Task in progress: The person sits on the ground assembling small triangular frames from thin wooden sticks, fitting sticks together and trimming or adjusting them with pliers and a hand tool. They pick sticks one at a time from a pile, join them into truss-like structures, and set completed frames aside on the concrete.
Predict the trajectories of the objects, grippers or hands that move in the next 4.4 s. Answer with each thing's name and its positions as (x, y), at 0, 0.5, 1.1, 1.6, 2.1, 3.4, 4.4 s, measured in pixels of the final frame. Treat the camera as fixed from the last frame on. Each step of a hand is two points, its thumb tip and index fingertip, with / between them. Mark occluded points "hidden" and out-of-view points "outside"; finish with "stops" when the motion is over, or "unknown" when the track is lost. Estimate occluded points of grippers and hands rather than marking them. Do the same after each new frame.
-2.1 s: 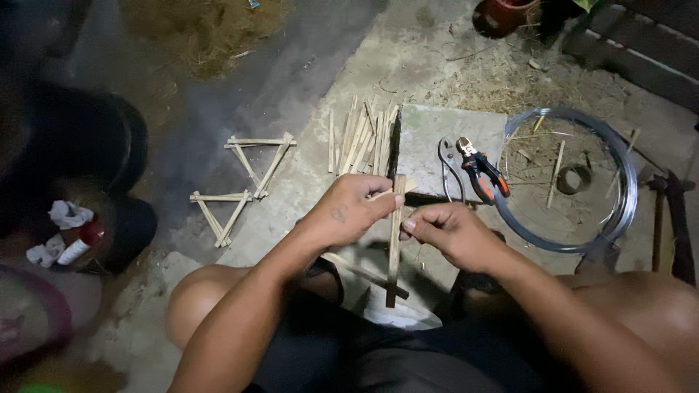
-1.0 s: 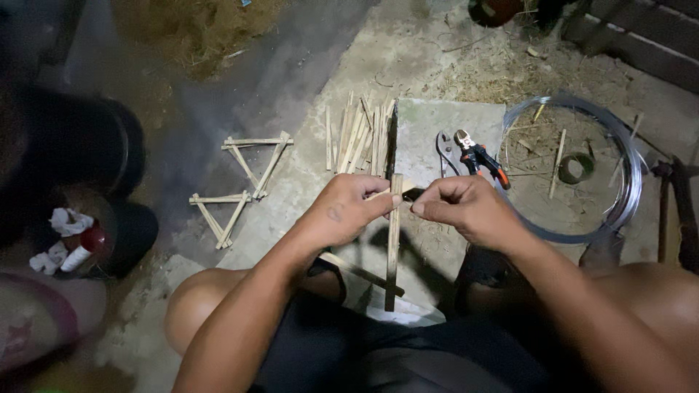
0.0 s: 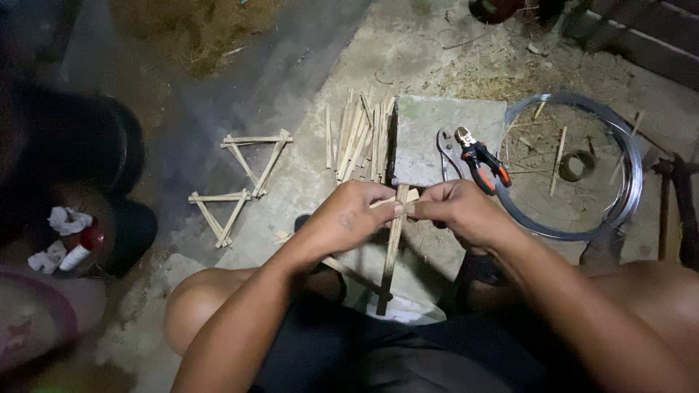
triangular wooden stick frame: (369, 251) (367, 252) (366, 249) (372, 260) (355, 260) (366, 258) (351, 240)
left hand: (401, 208)/(394, 212) (398, 209)/(386, 219) (399, 205)/(386, 212) (394, 216)/(383, 232) (399, 235)/(392, 240) (391, 208)/(391, 217) (400, 209)/(390, 209)
right hand: (413, 210)/(417, 218) (412, 211)/(421, 224) (404, 213)/(414, 227) (418, 214)/(413, 214) (406, 211)/(406, 209) (420, 224)/(414, 223) (417, 201)/(404, 191)

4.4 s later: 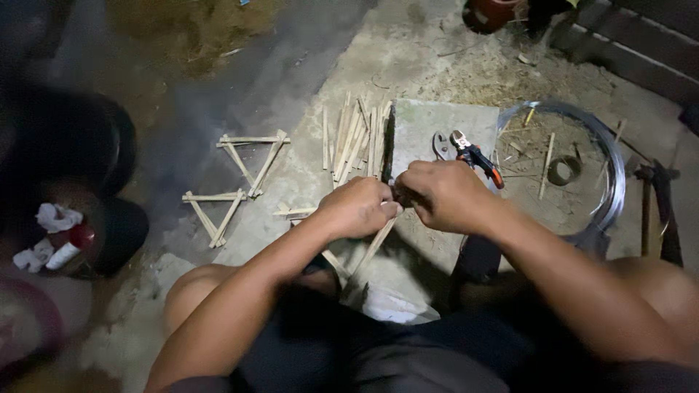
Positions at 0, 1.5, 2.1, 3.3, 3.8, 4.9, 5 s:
triangular wooden stick frame: (347, 240) (377, 233) (366, 215) (356, 203) (360, 205) (369, 220) (369, 220)
orange and black wire cutters: (474, 158) (474, 158) (474, 158) (468, 157) (491, 105) (406, 178) (406, 178)
left hand: (396, 209)/(386, 210) (388, 193)/(386, 191) (395, 179)/(392, 176) (389, 170)/(384, 162) (376, 160)/(368, 149) (384, 171)/(381, 170) (385, 171)/(381, 171)
right hand: (413, 201)/(401, 192) (390, 186)/(405, 193) (407, 169)/(414, 172) (469, 170)/(480, 152) (479, 132)/(476, 120) (415, 203)/(423, 154) (415, 203)/(421, 156)

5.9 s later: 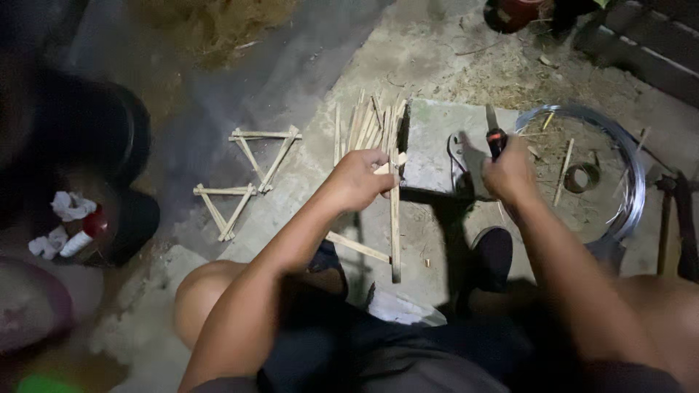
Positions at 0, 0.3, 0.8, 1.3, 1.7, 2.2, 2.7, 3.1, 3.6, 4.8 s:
triangular wooden stick frame: (375, 222) (372, 228) (366, 218) (363, 218) (340, 190) (344, 185) (343, 186) (343, 185) (341, 179) (344, 196)
orange and black wire cutters: (496, 140) (487, 156) (492, 162) stops
gray metal slip-joint pliers: (458, 163) (458, 163) (455, 161) (454, 158) (420, 193) (420, 198) (417, 197) (419, 196) (428, 199) (419, 180)
left hand: (396, 181)/(394, 177) (394, 188)/(392, 182) (395, 181)/(389, 165) (391, 178)/(388, 166) (378, 162)/(375, 145) (386, 169)/(387, 151) (388, 170)/(385, 161) (389, 173)/(388, 158) (389, 174)/(391, 154) (383, 166)/(378, 159)
right hand: (484, 161)/(505, 145) (473, 165)/(503, 152) (452, 189)/(469, 164) (446, 157)/(449, 162) (438, 221)/(418, 213) (440, 226)/(422, 173) (438, 226)/(419, 175) (425, 218)/(428, 210) (422, 222)/(429, 237) (432, 212)/(430, 162)

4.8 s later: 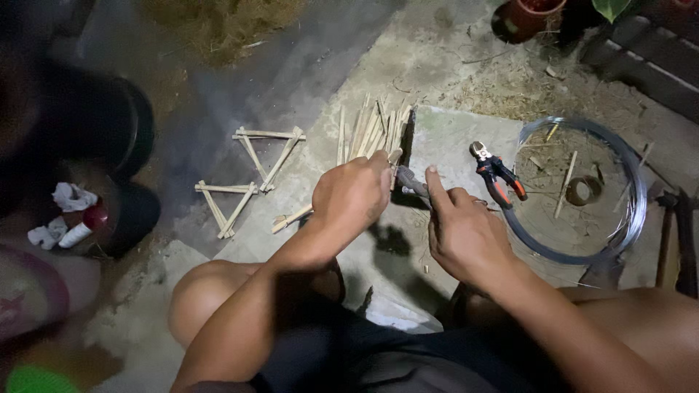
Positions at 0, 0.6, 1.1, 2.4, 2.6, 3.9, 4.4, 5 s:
gray metal slip-joint pliers: (426, 192) (425, 195) (432, 212) (426, 196) (433, 211) (427, 194) (431, 203) (428, 195)
left hand: (386, 171)/(381, 164) (381, 176)/(378, 161) (391, 177)/(392, 158) (389, 179)/(382, 176) (394, 177)/(388, 165) (392, 181)/(387, 182) (392, 179)/(388, 175) (394, 180)/(387, 182)
right hand: (432, 219)/(433, 169) (431, 220)/(430, 174) (425, 226)/(419, 233) (442, 218)/(434, 186) (423, 223)/(416, 227) (450, 216)/(435, 174) (426, 222)/(419, 217) (442, 215)/(436, 174)

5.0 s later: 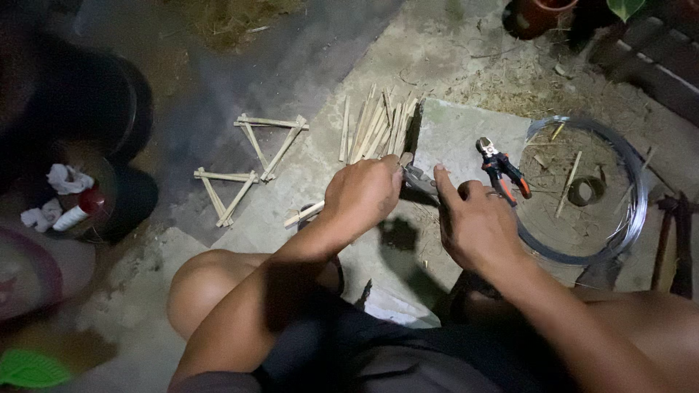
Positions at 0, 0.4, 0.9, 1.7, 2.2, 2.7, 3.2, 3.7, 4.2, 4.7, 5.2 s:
triangular wooden stick frame: (353, 202) (353, 202) (351, 202) (352, 204) (351, 198) (352, 210) (354, 214) (351, 204) (342, 202) (377, 227) (382, 230)
orange and black wire cutters: (501, 167) (501, 167) (501, 167) (501, 167) (501, 167) (501, 167) (501, 167) (501, 167) (501, 167) (488, 162) (491, 149)
gray metal slip-joint pliers: (431, 190) (428, 193) (432, 190) (432, 187) (432, 198) (443, 193) (434, 192) (425, 197) (445, 179) (459, 173) (459, 173)
left hand: (398, 174)/(390, 176) (398, 174)/(391, 174) (397, 174)/(389, 171) (397, 174)/(389, 172) (397, 176)/(391, 167) (391, 178)/(388, 168) (398, 179)/(391, 174) (393, 179)/(388, 177) (382, 166)/(382, 153) (394, 173)/(395, 178) (400, 171)/(403, 175)
right hand: (445, 211)/(440, 169) (437, 214)/(434, 174) (443, 225)/(438, 166) (449, 211)/(436, 167) (430, 217)/(427, 206) (441, 217)/(439, 176) (455, 208)/(437, 170) (441, 215)/(430, 190) (451, 196)/(450, 178) (475, 175)/(499, 152) (481, 165)/(470, 162)

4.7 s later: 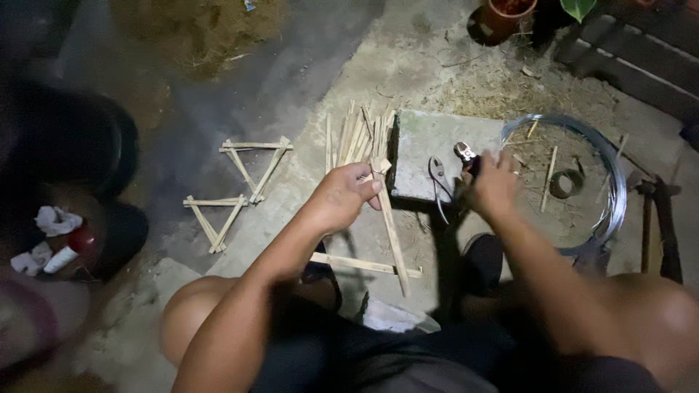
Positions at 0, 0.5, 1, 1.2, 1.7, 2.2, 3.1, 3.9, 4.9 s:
triangular wooden stick frame: (369, 238) (374, 240) (376, 243) (378, 243) (375, 245) (368, 247) (372, 256) stops
orange and black wire cutters: (472, 164) (471, 152) (420, 190) (420, 192) (415, 193) (412, 200) (429, 196) (460, 196) (432, 201)
left hand: (380, 184)/(382, 189) (386, 181)/(390, 184) (390, 184)/(392, 191) (393, 185)/(394, 191) (389, 187)/(393, 191) (384, 196)/(388, 199) (395, 196)/(395, 207) (392, 194)/(394, 203) (394, 201)/(397, 207)
right hand: (462, 178)/(482, 153) (465, 168)/(454, 166) (428, 219)/(431, 167) (428, 220)/(430, 167) (428, 221)/(428, 176) (425, 223)/(426, 203) (437, 212)/(452, 176) (444, 209)/(461, 171) (438, 221)/(444, 175)

